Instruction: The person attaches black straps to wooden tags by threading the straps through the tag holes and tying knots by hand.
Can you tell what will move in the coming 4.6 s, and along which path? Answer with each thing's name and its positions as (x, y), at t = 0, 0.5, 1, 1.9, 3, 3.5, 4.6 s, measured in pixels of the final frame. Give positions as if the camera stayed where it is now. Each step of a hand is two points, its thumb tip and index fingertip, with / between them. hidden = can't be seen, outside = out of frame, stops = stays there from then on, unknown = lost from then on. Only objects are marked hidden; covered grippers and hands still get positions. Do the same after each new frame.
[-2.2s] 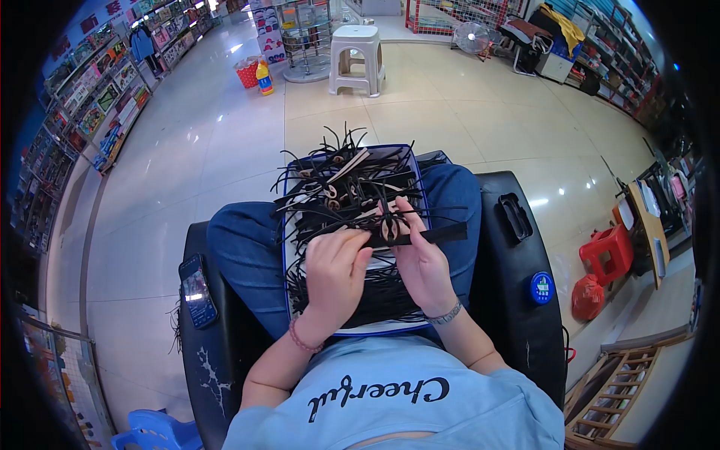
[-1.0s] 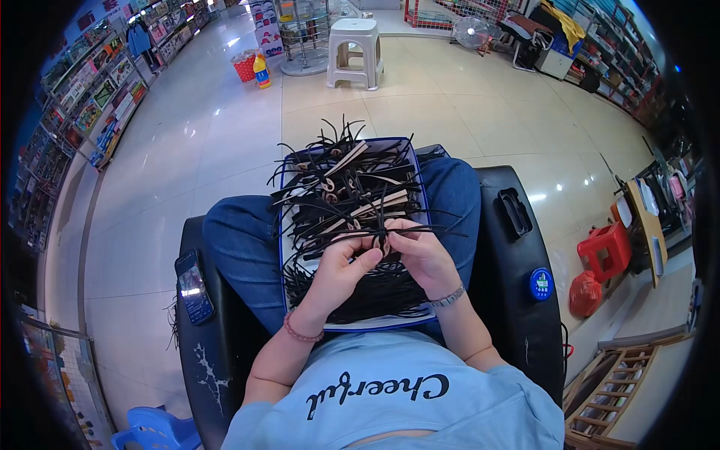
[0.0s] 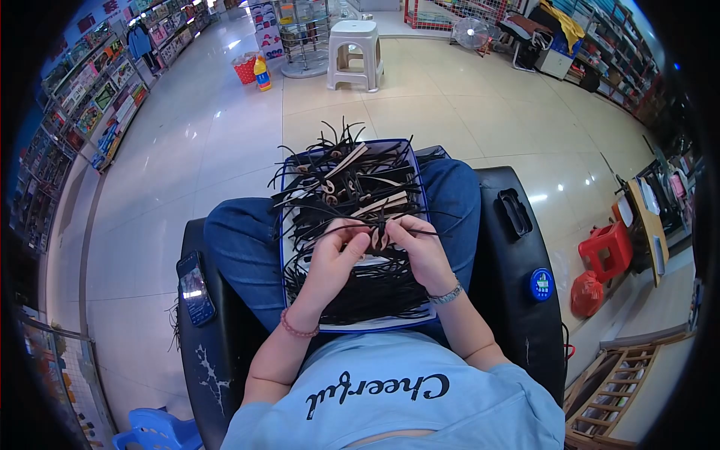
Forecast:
black strap bundle with tan tag: (379, 236) (371, 248) (366, 237) (371, 237) (364, 243) (126, 299) hidden
left hand: (367, 238)/(367, 236) (353, 230)/(354, 235) (349, 225)/(349, 227) (354, 238)/(360, 231) (347, 252)/(350, 259) (125, 312)/(132, 311) (383, 264)/(383, 261)
right hand: (387, 225)/(384, 234) (374, 240)/(374, 249) (377, 240)/(376, 229) (368, 251)/(378, 225) (371, 252)/(371, 226) (408, 247)/(414, 215) (426, 249)/(422, 234)

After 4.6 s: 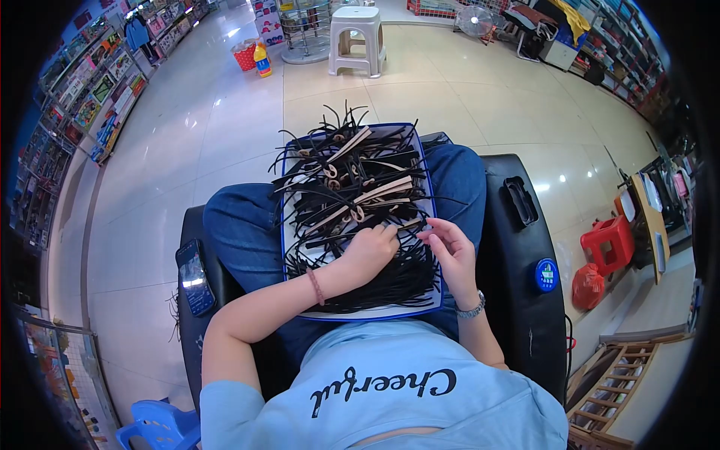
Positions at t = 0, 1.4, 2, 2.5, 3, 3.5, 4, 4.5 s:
small black and tan strap loop: hidden (378, 208) (382, 196) (382, 192) (384, 190) (376, 186) (353, 172) (364, 184)
left hand: (386, 251)/(387, 247) (357, 212)/(352, 208) (377, 194)/(372, 196) (374, 189)/(375, 190) (379, 195)/(378, 194) (375, 195)/(375, 195) (348, 172)/(351, 169) (362, 187)/(366, 194)
right hand: (432, 236)/(428, 221) (398, 215)/(398, 206) (387, 197)/(388, 197) (389, 191)/(389, 190) (393, 188)/(391, 186) (384, 188)/(377, 187) (364, 225)/(349, 232) (377, 218)/(372, 203)

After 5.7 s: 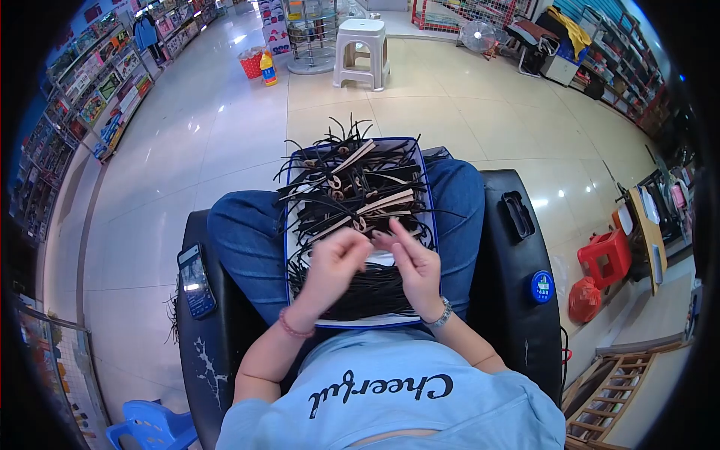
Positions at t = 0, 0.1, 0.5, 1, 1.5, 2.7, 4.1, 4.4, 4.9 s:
black strap bundle with tan tag: (364, 250) (364, 250) (365, 245) (364, 216) (391, 224) (396, 229) (391, 242) (392, 244) (399, 245)
left hand: (363, 242)/(365, 247) (335, 226)/(336, 231) (366, 253)/(365, 249) (357, 213)/(353, 216) (375, 224)/(375, 223) (389, 234)/(393, 238) (385, 240)/(380, 237) (385, 245)/(384, 241) (393, 247)/(389, 239)
right hand: (395, 245)/(395, 218) (407, 238)/(407, 214) (420, 231)/(416, 226) (389, 235)/(381, 217) (391, 239)/(397, 216) (400, 238)/(408, 228) (389, 245)/(383, 244) (389, 248)/(384, 245) (398, 251)/(390, 244)

